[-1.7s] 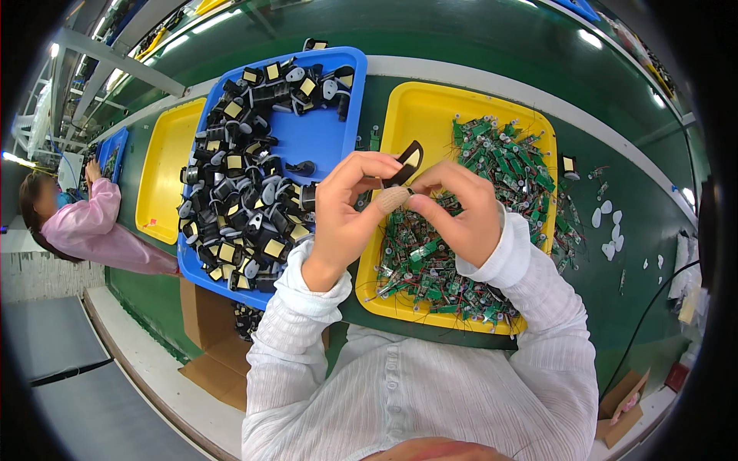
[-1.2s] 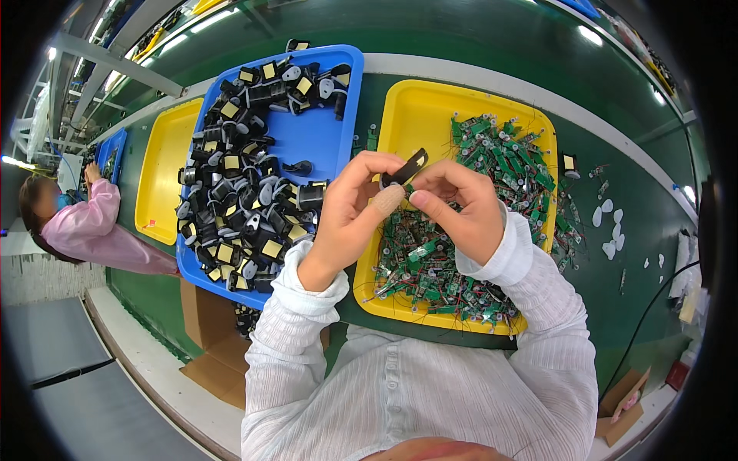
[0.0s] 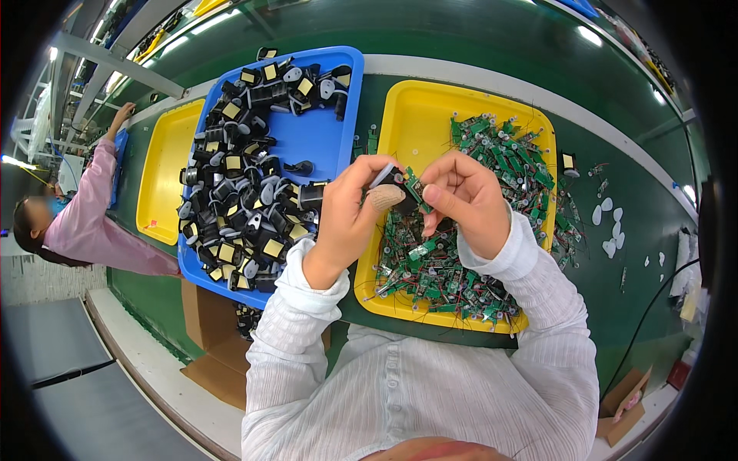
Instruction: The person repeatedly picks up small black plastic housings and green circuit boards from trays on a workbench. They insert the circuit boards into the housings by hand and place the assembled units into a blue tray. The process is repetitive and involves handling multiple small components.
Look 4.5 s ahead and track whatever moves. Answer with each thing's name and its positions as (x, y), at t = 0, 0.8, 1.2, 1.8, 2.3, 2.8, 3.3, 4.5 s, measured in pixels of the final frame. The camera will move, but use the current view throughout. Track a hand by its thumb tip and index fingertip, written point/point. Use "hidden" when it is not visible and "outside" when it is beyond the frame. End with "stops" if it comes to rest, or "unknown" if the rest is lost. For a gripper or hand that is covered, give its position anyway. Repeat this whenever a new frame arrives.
black plastic housing: (395, 188) (414, 174) (352, 170) (464, 48) (420, 50) stops
green circuit board: (416, 189) (406, 184) (395, 173) hidden hidden hidden hidden hidden
black plastic housing: hidden hidden hidden (300, 134) (344, 147) (397, 155) (408, 163) (405, 168)
green circuit board: hidden hidden hidden hidden hidden (441, 160) (450, 179) (427, 214)
left hand: (400, 187)/(395, 171) (406, 191)/(410, 155) (382, 181)/(374, 135) (303, 151)/(295, 140) (355, 161)/(337, 145) (388, 175)/(393, 161) (408, 198)/(404, 168) (398, 201)/(396, 178)
right hand: (424, 194)/(422, 184) (417, 195)/(415, 194) (411, 177)/(412, 174) (476, 55)/(480, 47) (452, 207)/(446, 189) (437, 164)/(445, 152) (445, 183)/(459, 175) (415, 224)/(434, 210)

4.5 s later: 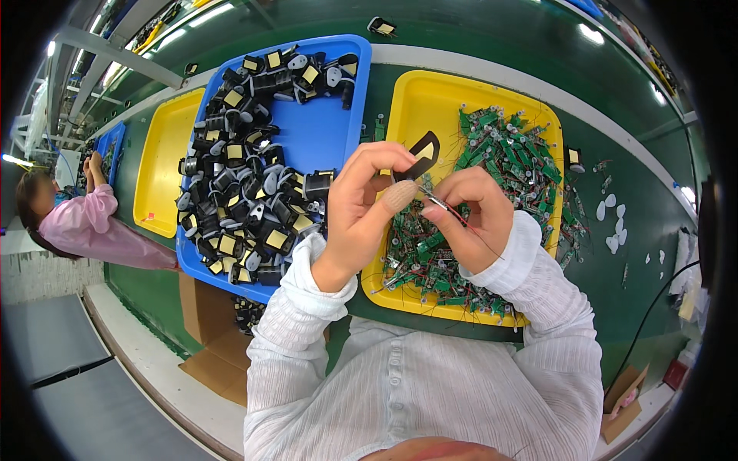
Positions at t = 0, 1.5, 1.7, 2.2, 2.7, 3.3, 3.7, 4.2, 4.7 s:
black plastic housing: (419, 157) (411, 161) (420, 179) (429, 181) (425, 181) (423, 156) (478, 72) (488, 47) (480, 47)
green circuit board: (439, 204) (430, 179) (437, 180) (438, 182) (429, 187) (428, 183) hidden hidden hidden
black plastic housing: hidden hidden hidden hidden hidden (319, 180) (318, 182) (327, 134) (335, 137)
left hand: (411, 190)/(409, 166) (406, 180)/(402, 145) (402, 175)/(412, 153) (405, 174)/(418, 156) (408, 185)/(414, 155) (415, 192)/(420, 143) (312, 195)/(304, 158) (330, 155)/(308, 135) (346, 149)/(344, 146)
right hand: (427, 215)/(447, 200) (433, 194)/(432, 184) (439, 191)/(438, 179) (442, 183)/(438, 172) (432, 193)/(432, 191) (434, 200)/(440, 192) (495, 83)/(499, 79) (500, 68)/(504, 57) (534, 204)/(533, 185)

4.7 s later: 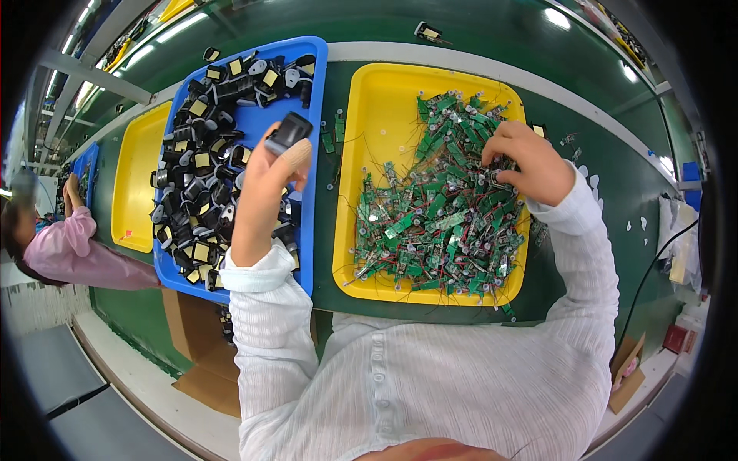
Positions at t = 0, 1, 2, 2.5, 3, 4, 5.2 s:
black plastic housing: (289, 133) (345, 153) (365, 141) (362, 137) (360, 140) (361, 139) (379, 151)
green circuit board: hidden (403, 124) (402, 165) (392, 167) (392, 162) (393, 177) (378, 182)
left hand: (304, 144)/(302, 143) (345, 153)/(341, 160) (380, 179)/(357, 153) (371, 176)/(355, 147) (379, 184)/(352, 155) (372, 178)/(352, 157) (363, 178)/(366, 158)
right hand: (501, 182)/(497, 163) (411, 126)/(417, 120) (420, 185)/(382, 162) (399, 180)/(389, 156) (409, 172)/(405, 160) (399, 185)/(394, 167) (385, 192)/(385, 179)

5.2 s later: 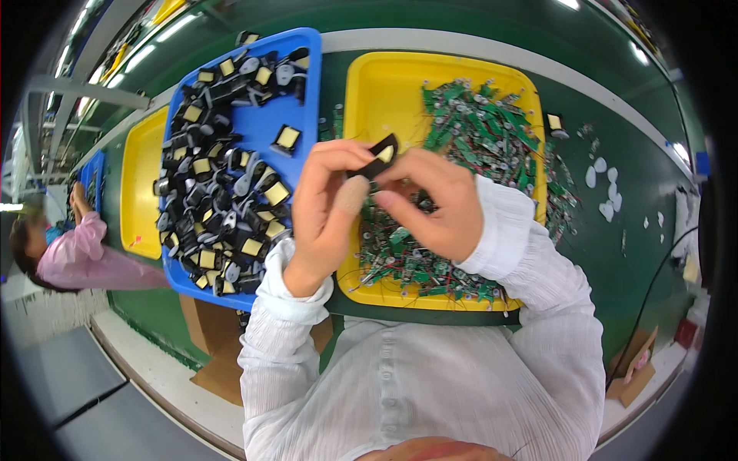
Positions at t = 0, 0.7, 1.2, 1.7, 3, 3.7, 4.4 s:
black plastic housing: (376, 159) (351, 158) (370, 174) (366, 175) (351, 168) (313, 25) (313, 25)
green circuit board: (378, 189) (372, 171) (387, 174) (382, 178) (391, 183) hidden hidden
left hand: (362, 185)/(364, 164) (341, 170)/(332, 133) (351, 168)/(363, 145) (362, 175)/(360, 144) (382, 193)/(379, 140) (291, 163)/(282, 144) (290, 158)/(288, 139)
right hand: (386, 199)/(386, 185) (384, 189)/(380, 174) (392, 176)/(392, 171) (388, 184)/(388, 176) (405, 196)/(409, 189) (457, 20)/(453, 9) (529, 211)/(548, 151)

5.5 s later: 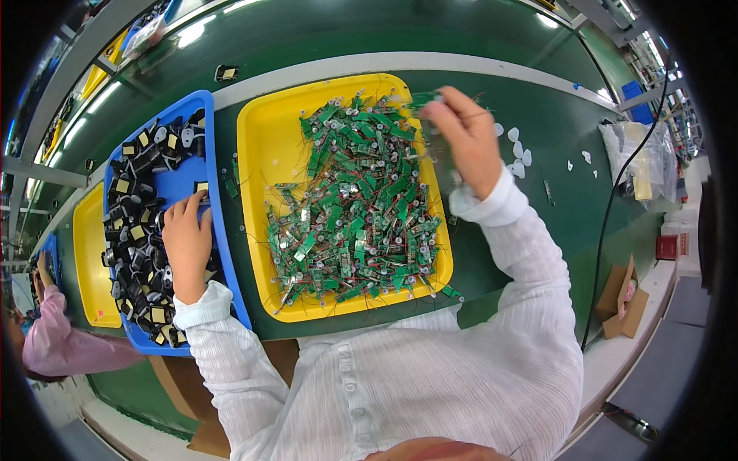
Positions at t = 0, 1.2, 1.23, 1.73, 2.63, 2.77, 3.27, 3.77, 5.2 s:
small green circuit boards: hidden (475, 102) (474, 101) (449, 76) hidden hidden hidden hidden hidden
green circuit board: hidden (456, 207) (456, 207) (456, 207) (456, 207) (456, 207) (456, 207) (452, 189) hidden
green circuit board: (548, 191) (548, 191) (548, 191) (548, 191) (548, 191) (548, 191) (548, 191) (548, 191) (533, 187)
right hand: (426, 108)/(426, 114) (478, 110)/(481, 102) (477, 111)/(481, 104) (451, 89)/(457, 80) (402, 173)/(404, 165) (451, 184)/(442, 168) (502, 188)/(510, 178) (448, 195)/(459, 184) (531, 193)/(538, 185)

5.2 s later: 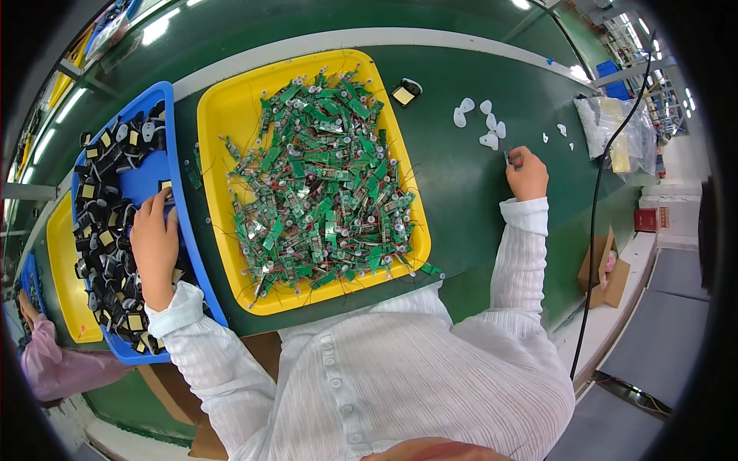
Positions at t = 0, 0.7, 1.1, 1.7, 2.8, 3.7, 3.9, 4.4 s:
black plastic housing: (405, 92) (405, 92) (405, 92) (405, 92) (414, 91) (203, 151) (173, 154) (176, 140)
green circuit board: (509, 159) (525, 162) hidden hidden hidden hidden hidden hidden
green circuit board: (431, 270) (431, 270) (431, 270) (441, 235) hidden hidden hidden hidden
left hand: (170, 212)/(164, 190) (172, 211)/(167, 190) (169, 210)/(166, 188) (168, 211)/(165, 189) (175, 208)/(167, 204) (171, 204)/(163, 200) (171, 205)/(161, 201) (160, 189)/(150, 185)
right hand: (507, 166)/(514, 158) (526, 164)/(528, 159) (391, 211)/(382, 164) (442, 241)/(450, 235) (416, 88)/(422, 79) (192, 134)/(195, 112) (189, 131)/(183, 128) (290, 150)/(275, 146)

